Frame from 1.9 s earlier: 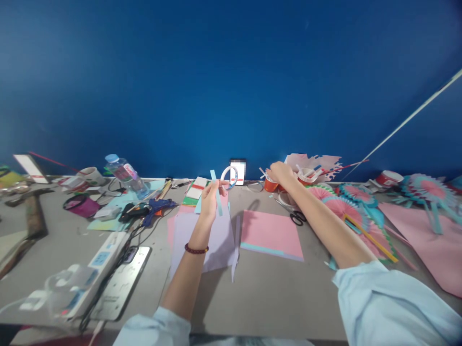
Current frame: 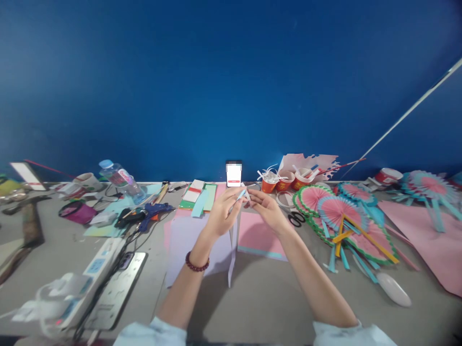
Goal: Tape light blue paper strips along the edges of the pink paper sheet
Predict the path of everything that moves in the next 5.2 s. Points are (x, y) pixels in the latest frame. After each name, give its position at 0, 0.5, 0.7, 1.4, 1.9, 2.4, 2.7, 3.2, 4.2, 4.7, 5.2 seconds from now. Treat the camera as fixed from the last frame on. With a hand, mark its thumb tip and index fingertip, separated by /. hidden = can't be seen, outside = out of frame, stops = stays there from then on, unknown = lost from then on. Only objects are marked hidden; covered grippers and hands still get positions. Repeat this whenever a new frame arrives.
white tape roll: (243, 193) (245, 191) (246, 192) (251, 189) (247, 196) (253, 203) (251, 214) (254, 217) (256, 222) stops
light blue paper strip: (240, 195) (239, 192) (240, 193) (239, 192) (234, 189) (219, 186) (225, 192) (236, 210) (241, 200) stops
left hand: (241, 201)/(250, 201) (241, 198)/(251, 199) (242, 199)/(252, 200) (242, 198)/(253, 201) (237, 196)/(249, 201) (225, 190)/(232, 186) (229, 193)/(229, 196) (233, 196)/(230, 201) (242, 199)/(245, 201) (243, 200)/(247, 202) (244, 201)/(249, 204)
right hand: (248, 202)/(244, 191) (248, 203)/(245, 191) (248, 203)/(245, 191) (251, 202)/(248, 190) (250, 199)/(251, 196) (250, 198)/(253, 200) (252, 197)/(254, 198) (254, 202)/(256, 203) (248, 206)/(250, 208) stops

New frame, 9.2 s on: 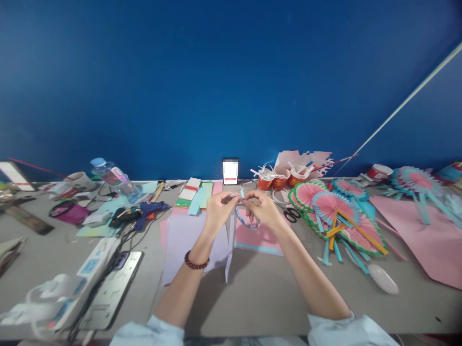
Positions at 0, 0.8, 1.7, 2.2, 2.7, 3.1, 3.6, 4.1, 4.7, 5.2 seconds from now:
white tape roll: (248, 214) (246, 211) (248, 203) (249, 204) (245, 203) (259, 197) stops
light blue paper strip: (242, 195) (236, 196) (241, 193) (240, 188) (227, 187) (237, 189) (236, 186) (238, 195) (269, 231) (286, 252)
left hand: (241, 197)/(240, 196) (244, 200)/(242, 197) (240, 197)/(240, 201) (240, 193)/(238, 200) (222, 185)/(222, 189) (228, 189)/(225, 192) (232, 192)/(231, 191) (236, 194)/(239, 197) (268, 232)/(277, 232) (274, 253)/(277, 250)
right hand: (242, 201)/(246, 201) (243, 201)/(245, 202) (246, 200)/(245, 203) (246, 201)/(241, 202) (251, 194)/(251, 194) (257, 193)/(254, 194) (251, 202)/(250, 194) (255, 190)/(249, 188) (275, 234)/(274, 236) (296, 254)/(299, 263)

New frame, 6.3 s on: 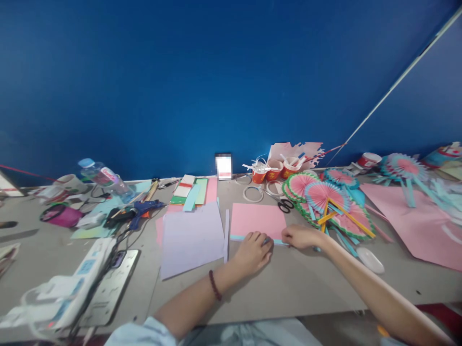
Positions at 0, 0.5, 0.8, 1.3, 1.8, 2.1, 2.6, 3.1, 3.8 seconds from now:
left hand: (271, 256)/(274, 244) (271, 255)/(272, 245) (270, 255)/(273, 245) (269, 255)/(272, 245) (271, 257)/(272, 245) (273, 257)/(270, 252) (295, 269)/(295, 250) stops

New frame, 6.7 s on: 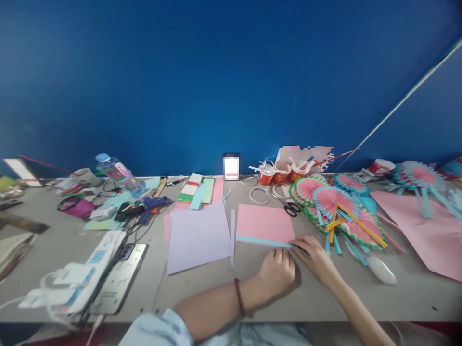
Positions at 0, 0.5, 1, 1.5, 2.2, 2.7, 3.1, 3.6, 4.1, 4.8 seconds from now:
white tape roll: (259, 196) (259, 196) (259, 196) (259, 196) (259, 196) (256, 195) (248, 199) (250, 201) (253, 194) (247, 198)
light blue paper strip: (286, 246) (285, 246) (289, 233) (272, 225) (246, 202) (238, 199) (239, 198) (239, 200) (247, 209) (248, 209)
left hand: (291, 267)/(288, 259) (290, 267)/(288, 260) (289, 258)/(287, 258) (274, 225)/(272, 228) (251, 203)/(251, 210) (241, 199)/(243, 199) (243, 200)/(247, 196) (243, 201)/(245, 201) (251, 215)/(249, 206) (247, 203)/(248, 204)
right hand: (293, 246)/(289, 245) (293, 245)/(288, 245) (291, 232)/(290, 236) (274, 224)/(273, 228) (263, 203)/(260, 202) (257, 200)/(255, 200) (253, 196)/(255, 200) (251, 198)/(251, 200) (256, 193)/(257, 195) (250, 201)/(248, 202)

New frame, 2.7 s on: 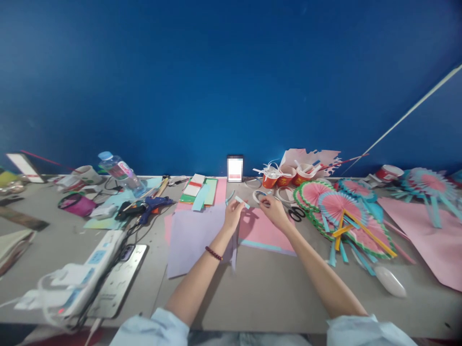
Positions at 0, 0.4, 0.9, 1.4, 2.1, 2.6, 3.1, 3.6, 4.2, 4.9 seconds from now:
white tape roll: (261, 198) (253, 202) (254, 204) (258, 198) (252, 202) (252, 203) (252, 204) (256, 209) (263, 196) (265, 194)
light blue paper strip: (242, 202) (244, 202) (244, 203) (251, 212) (252, 212) (251, 211) (251, 212) (250, 212) (250, 206) (252, 208)
left hand: (245, 202)/(247, 203) (248, 203)/(252, 199) (247, 205)/(250, 204) (255, 219)/(253, 210) (251, 207)/(253, 208) (251, 206)/(252, 209) (251, 206)/(252, 210) (251, 209)/(253, 212) (251, 206)/(251, 205) (249, 207)/(248, 207)
right hand: (262, 204)/(259, 203) (258, 200)/(259, 204) (256, 202)/(256, 204) (261, 197)/(262, 199) (255, 205)/(252, 206) (255, 206)/(252, 207) (255, 207)/(254, 209) (255, 208)/(255, 211) (263, 201)/(261, 202) (255, 214)/(253, 210)

